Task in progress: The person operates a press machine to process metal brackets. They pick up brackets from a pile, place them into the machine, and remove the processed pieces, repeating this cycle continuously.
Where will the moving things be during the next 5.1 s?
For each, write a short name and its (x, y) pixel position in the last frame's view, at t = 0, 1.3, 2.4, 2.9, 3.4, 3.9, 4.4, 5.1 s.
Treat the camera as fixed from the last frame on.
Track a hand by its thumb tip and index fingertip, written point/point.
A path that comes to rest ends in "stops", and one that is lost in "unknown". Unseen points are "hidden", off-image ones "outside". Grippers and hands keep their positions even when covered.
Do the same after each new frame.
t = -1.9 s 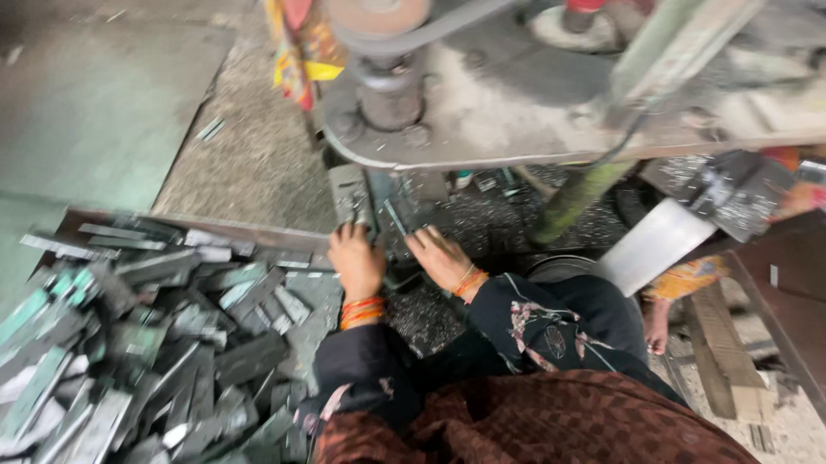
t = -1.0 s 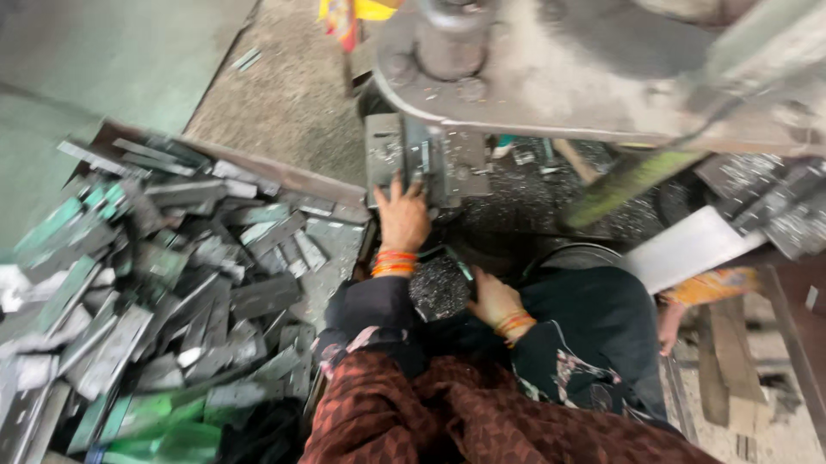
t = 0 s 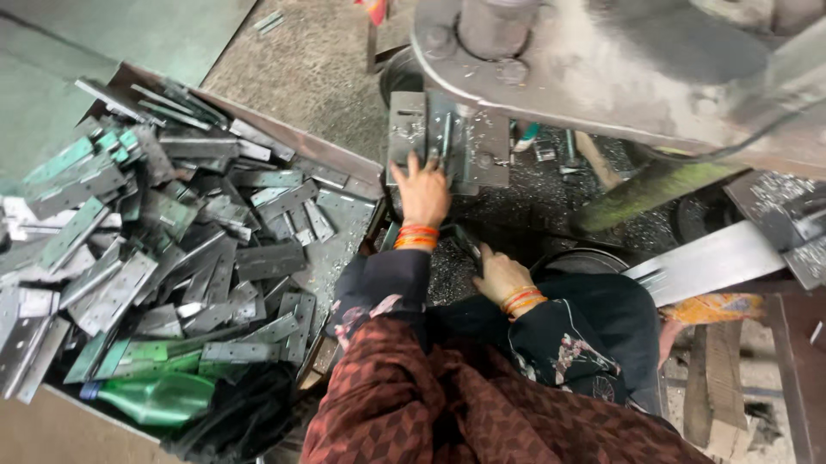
steel hinge bracket: (447, 135) (449, 112) (448, 103) (448, 103) (448, 103) (448, 103) (448, 103) hidden
steel hinge bracket: hidden hidden (286, 221) (333, 207) (455, 171) (449, 147) (449, 139) (437, 127)
left hand: (440, 181)/(438, 168) (452, 156)/(442, 149) (296, 237)/(296, 235) (329, 223)/(334, 218) (425, 184)/(426, 183) (447, 185)/(454, 169) (441, 185)/(457, 168) (443, 166)/(437, 162)
right hand: (475, 281)/(484, 248) (476, 281)/(486, 247) (474, 274)/(482, 238) (474, 272)/(482, 235) (475, 272)/(480, 234) (477, 267)/(481, 227) (471, 287)/(480, 247) (467, 285)/(476, 249)

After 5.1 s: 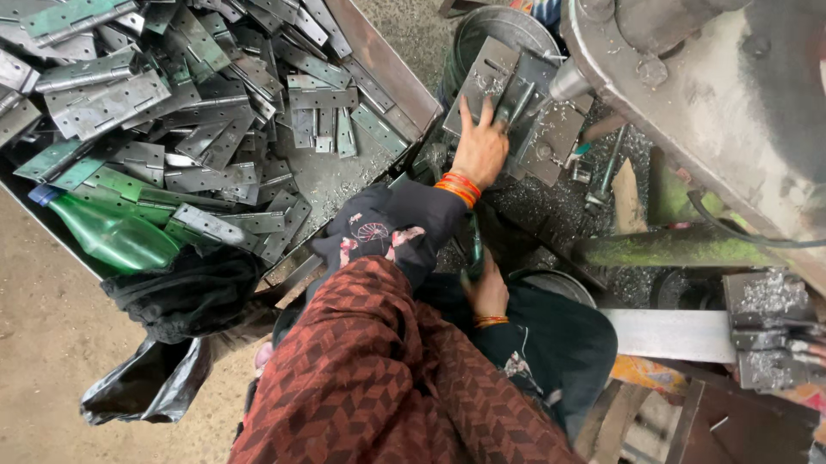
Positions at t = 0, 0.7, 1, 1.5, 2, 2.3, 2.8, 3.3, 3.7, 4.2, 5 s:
bent metal lever handle: (475, 240) (479, 233) (489, 227) (483, 234) (492, 231) (491, 233) (503, 241) (503, 241) (492, 232) (491, 232) (470, 247)
steel hinge bracket: (519, 106) (534, 92) (533, 91) (539, 85) (517, 145) (520, 146) (550, 170) (521, 141) (518, 126) (521, 116) (526, 97)
left hand: (504, 148)/(498, 141) (512, 139)/(510, 127) (517, 133)/(509, 121) (518, 127)/(515, 109) (493, 185)/(488, 178) (502, 176)/(499, 165) (527, 153)/(532, 136) (499, 171)/(508, 137) (496, 155)/(500, 143) (505, 149)/(500, 142) (507, 137)/(505, 128)
right hand: (463, 273)/(488, 244) (463, 267)/(487, 241) (484, 260)/(503, 232) (477, 271)/(499, 241) (484, 263)/(505, 235) (484, 261)/(504, 234) (563, 203)/(581, 191) (518, 197)/(519, 169) (484, 262)/(505, 231) (484, 264)/(502, 238) (460, 272)/(485, 243)

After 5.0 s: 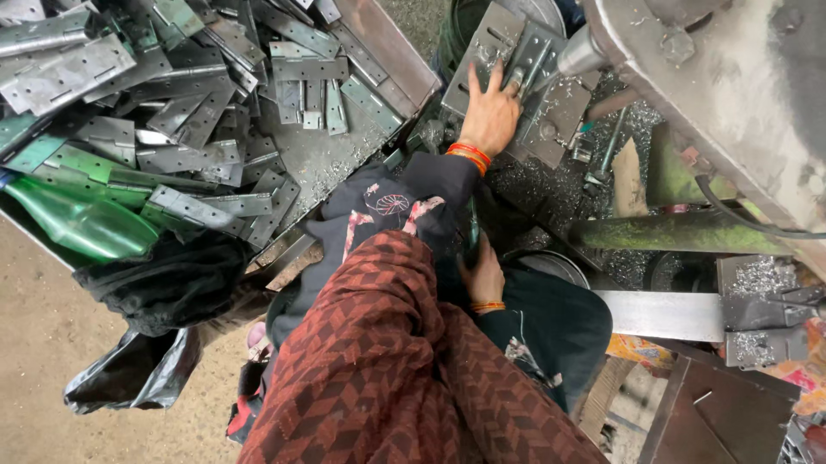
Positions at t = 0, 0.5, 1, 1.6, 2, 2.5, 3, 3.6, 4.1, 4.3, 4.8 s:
bent metal lever handle: (471, 229) (486, 220) (492, 219) (490, 216) (493, 215) (488, 208) (492, 214) (495, 208) (494, 214) stops
steel hinge bracket: (533, 70) (539, 66) (550, 51) stops
steel hinge bracket: hidden hidden hidden hidden hidden hidden (307, 137) (296, 137) (414, 80) (524, 124) (522, 116)
left hand: (511, 113)/(510, 103) (523, 117)/(512, 101) (512, 109)/(503, 81) (326, 101)/(316, 84) (334, 73)/(322, 49) (330, 98)/(326, 71) (318, 164)/(327, 143) (313, 166)/(300, 140) (396, 116)/(409, 72) (499, 151)/(509, 128) (515, 160)/(513, 146)
right hand: (461, 255)/(487, 225) (478, 251)/(498, 222) (483, 252)/(506, 222) (483, 248)/(506, 214) stops

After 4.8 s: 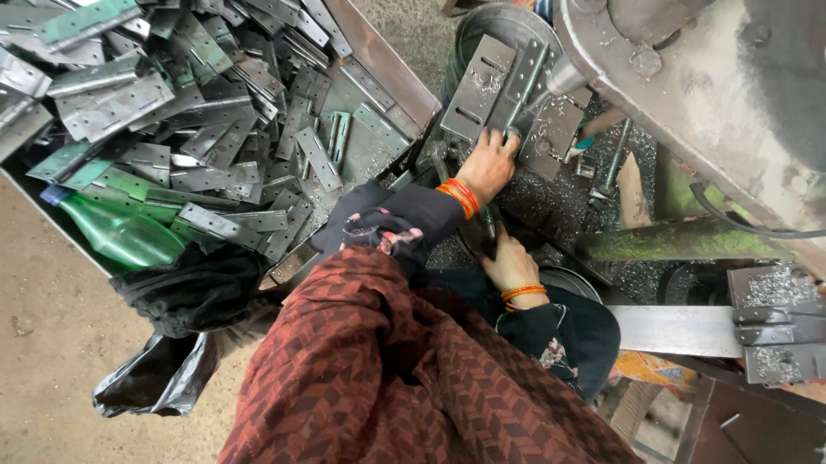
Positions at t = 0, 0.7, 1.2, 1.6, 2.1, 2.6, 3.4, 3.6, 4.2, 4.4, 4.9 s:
bent metal lever handle: (488, 224) (487, 224) (474, 234) (484, 225) (485, 220) (475, 236) (481, 225) (478, 231) (477, 234) (468, 244) (479, 227)
steel hinge bracket: (508, 129) (507, 123) (507, 117) (504, 113) (510, 106) (514, 102) (517, 93) (516, 90) (519, 87) (520, 83) (505, 107)
left hand: (504, 169)/(502, 157) (493, 165)/(509, 155) (502, 156)/(502, 143) (494, 150)/(489, 142) (496, 141)/(491, 134) (500, 137)/(494, 128) (499, 136)/(493, 127) (502, 129)/(493, 125) (502, 124)/(495, 115) (500, 121)/(495, 112) (487, 152)/(481, 144)
right hand: (480, 255)/(500, 219) (484, 257)/(502, 222) (466, 265)/(488, 235) (476, 255)/(495, 222) (479, 253)/(497, 221) (466, 265)/(489, 238) (473, 256)/(492, 227) (472, 261)/(490, 231) (472, 269)/(491, 235) (459, 273)/(482, 245) (478, 258)/(493, 231)

